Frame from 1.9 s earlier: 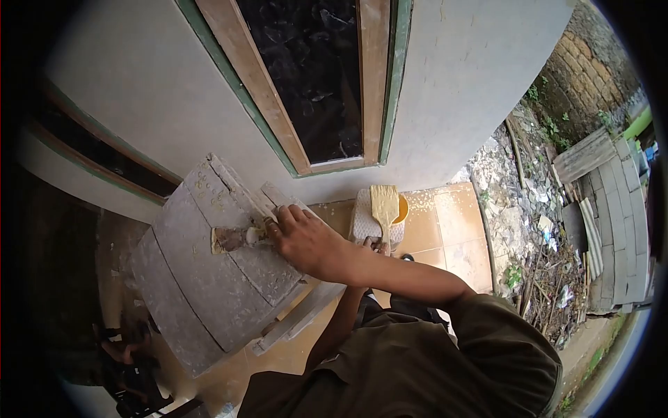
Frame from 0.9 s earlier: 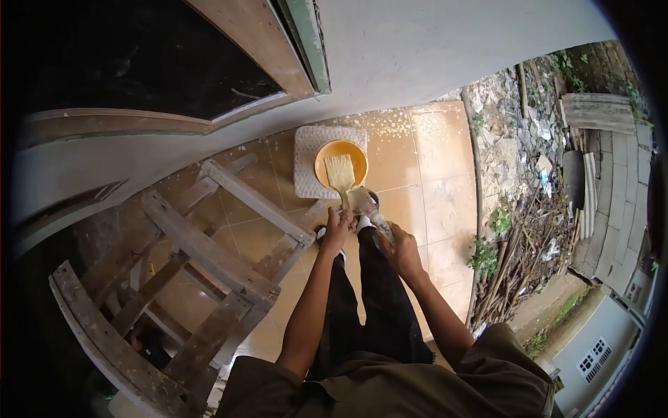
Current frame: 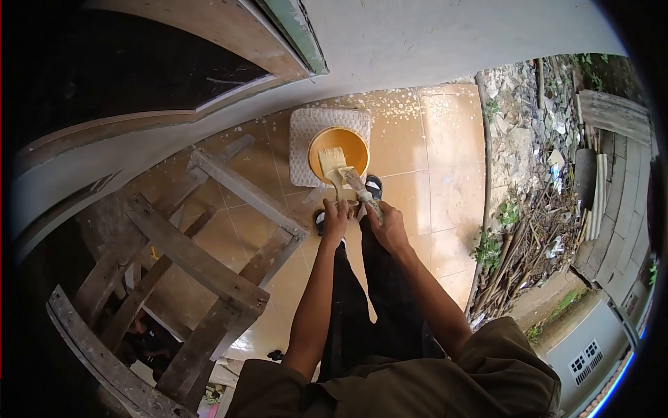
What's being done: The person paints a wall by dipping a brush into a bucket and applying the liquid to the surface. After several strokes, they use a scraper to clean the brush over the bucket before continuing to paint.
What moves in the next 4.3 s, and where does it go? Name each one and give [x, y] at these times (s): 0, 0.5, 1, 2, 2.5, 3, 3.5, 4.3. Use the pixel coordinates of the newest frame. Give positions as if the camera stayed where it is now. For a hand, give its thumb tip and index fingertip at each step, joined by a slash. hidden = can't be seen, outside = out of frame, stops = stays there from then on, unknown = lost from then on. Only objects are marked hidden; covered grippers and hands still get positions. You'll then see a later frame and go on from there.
wide paint-covered brush: [335, 170] [340, 171] [339, 171] [337, 176] [334, 180] [333, 173] [341, 181] [350, 183]
metal putty scraper: [361, 190] [367, 185] [364, 191] [365, 185] [359, 188] [352, 200] [358, 184] [360, 167]
left hand: [345, 200]/[340, 199] [350, 201]/[346, 203] [349, 200]/[346, 203] [343, 208]/[338, 208] [344, 210]/[340, 211] [344, 204]/[338, 206] [352, 211]/[344, 213] [352, 218]/[340, 215]
right hand: [368, 207]/[373, 211] [374, 202]/[380, 205] [371, 210]/[379, 212] [374, 198]/[380, 204] [368, 205]/[375, 208] [358, 217]/[366, 218] [362, 202]/[368, 205] [367, 181]/[373, 188]

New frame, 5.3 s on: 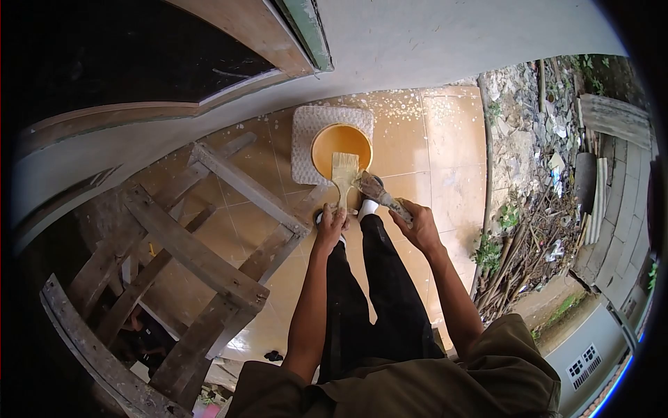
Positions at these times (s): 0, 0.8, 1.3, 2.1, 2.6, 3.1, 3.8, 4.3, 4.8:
wide paint-covered brush: [344, 176] [346, 177] [358, 178] [345, 178] [346, 177] [356, 184] [350, 178] [348, 177] [342, 178]
metal putty scraper: [381, 196] [385, 202] [380, 201] [388, 186] [375, 179] [373, 186] [393, 191] [378, 188] [384, 190]
right hand: [394, 214]/[398, 204] [403, 216]/[404, 208] [396, 215]/[397, 206] [407, 203]/[409, 189] [391, 200]/[395, 187] [390, 202]/[393, 190] [411, 209]/[412, 196] [394, 207]/[396, 194] [401, 207]/[402, 195]

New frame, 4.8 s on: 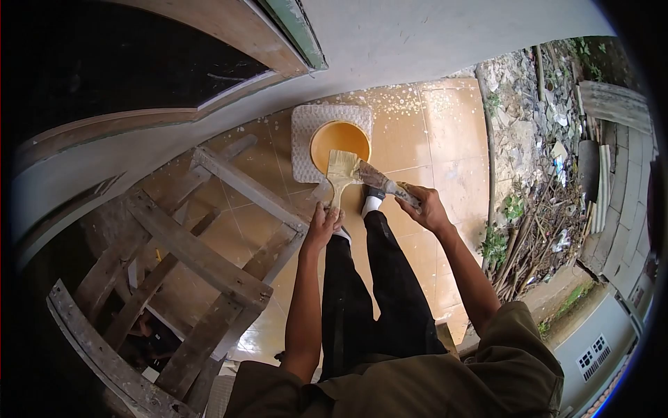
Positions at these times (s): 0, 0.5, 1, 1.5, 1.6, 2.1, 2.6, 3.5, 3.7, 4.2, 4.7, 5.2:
wide paint-covered brush: [341, 175] [347, 174] [353, 175] [346, 172] [346, 174] [346, 174] [366, 172] [351, 175] [352, 178] [339, 177] [335, 165] [333, 168]
metal putty scraper: [383, 184] [377, 184] [373, 173] [388, 178] [385, 178] [386, 180] [362, 175] [371, 177] [370, 167] [361, 170] [365, 163] [354, 162]
left hand: [337, 207]/[335, 210] [344, 207]/[341, 214] [351, 208]/[348, 208] [339, 208]/[337, 209] [339, 209]/[337, 209] [340, 209]/[338, 209] [352, 210]/[351, 206] [347, 210]/[339, 205] [344, 217]/[337, 212] [333, 211]/[326, 207] [331, 195]/[323, 194] [328, 198]/[321, 197]
right hand: [401, 201]/[402, 188] [393, 202]/[394, 190] [386, 194]/[390, 185] [402, 197]/[404, 184] [401, 197]/[403, 184] [401, 199]/[403, 188] [379, 196]/[383, 184] [383, 194]/[385, 200] [381, 177]/[384, 189] [373, 179]/[376, 189] [377, 173]/[382, 186] [363, 170]/[369, 179]

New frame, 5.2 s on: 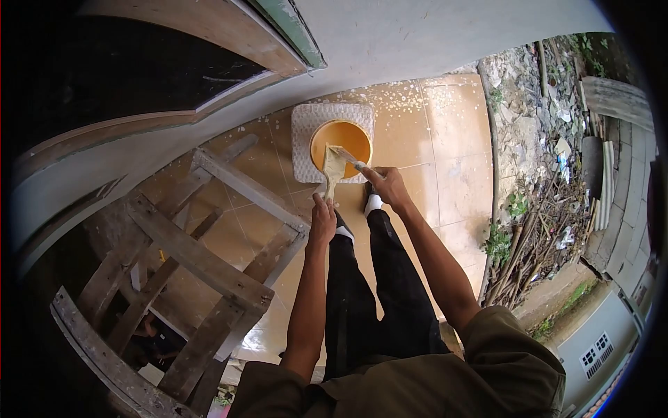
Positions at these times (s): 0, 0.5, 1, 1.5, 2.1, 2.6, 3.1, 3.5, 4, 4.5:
wide paint-covered brush: [334, 168] [345, 167] [354, 175] [339, 171] [346, 173] [336, 175] [333, 171] [346, 180] [338, 172] [344, 177]
metal putty scraper: [355, 162] [374, 163] [378, 171] [380, 201] [367, 197] [370, 181] [363, 189] [365, 161] [359, 200] [364, 166]
left hand: [329, 199]/[322, 198] [336, 198]/[341, 200] [348, 198]/[349, 205] [340, 200]/[349, 209] [347, 207]/[355, 216] [334, 209]/[343, 214] [336, 207]/[344, 210] [339, 218]/[347, 221] [339, 212]/[347, 213] [341, 221]/[350, 218]
right hand: [364, 170]/[370, 179] [387, 182]/[384, 189] [390, 193]/[389, 196] [393, 218]/[396, 210] [375, 213]/[380, 218] [380, 196]/[385, 202] [373, 205]/[379, 209] [379, 177]/[383, 183] [370, 219]/[374, 216] [372, 180]/[377, 186]

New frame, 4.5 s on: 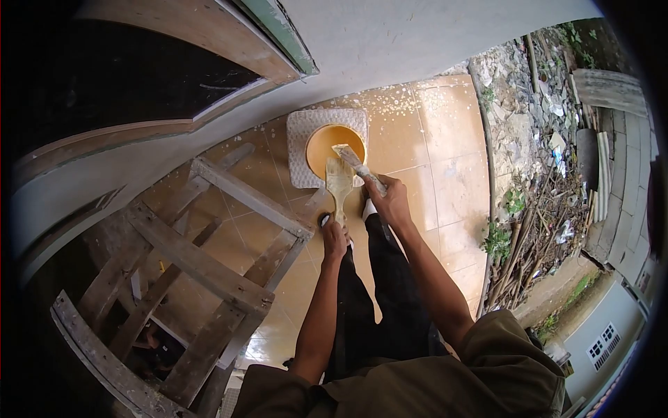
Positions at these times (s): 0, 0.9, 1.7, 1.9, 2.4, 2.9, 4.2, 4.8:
wide paint-covered brush: [339, 180] [326, 172] [333, 185] [327, 181] [344, 179] [336, 175] [335, 177] [340, 174]
metal putty scraper: [358, 167] [356, 188] [358, 165] [358, 185] [363, 199] [362, 215] [374, 192] [365, 191]
left hand: [338, 223]/[347, 220] [318, 213]/[326, 212] [323, 223]/[326, 223] [321, 217]/[329, 219] [327, 213]/[335, 221] [334, 212]/[342, 211] [340, 218]/[348, 215] [346, 219]/[345, 218]
right hand: [367, 180]/[372, 186] [371, 203]/[375, 213] [370, 177]/[373, 188] [372, 203]/[374, 197] [380, 216]/[382, 207] [375, 233]/[379, 231] [385, 208]/[388, 213] [376, 208]/[378, 220]

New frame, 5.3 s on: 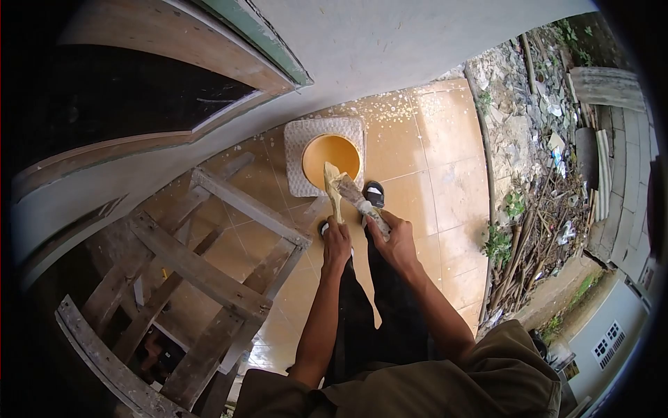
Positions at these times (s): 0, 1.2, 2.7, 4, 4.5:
metal putty scraper: [359, 201] [369, 202] [361, 209] [353, 213] [367, 203]
left hand: [342, 222]/[338, 222] [330, 210]/[337, 214] [327, 212]/[336, 221] [339, 214]/[339, 218] [333, 218]/[334, 216]
right hand: [370, 219]/[376, 220] [386, 217]/[389, 234] [374, 226]/[379, 230] [365, 225]/[370, 230] [379, 219]/[383, 227]

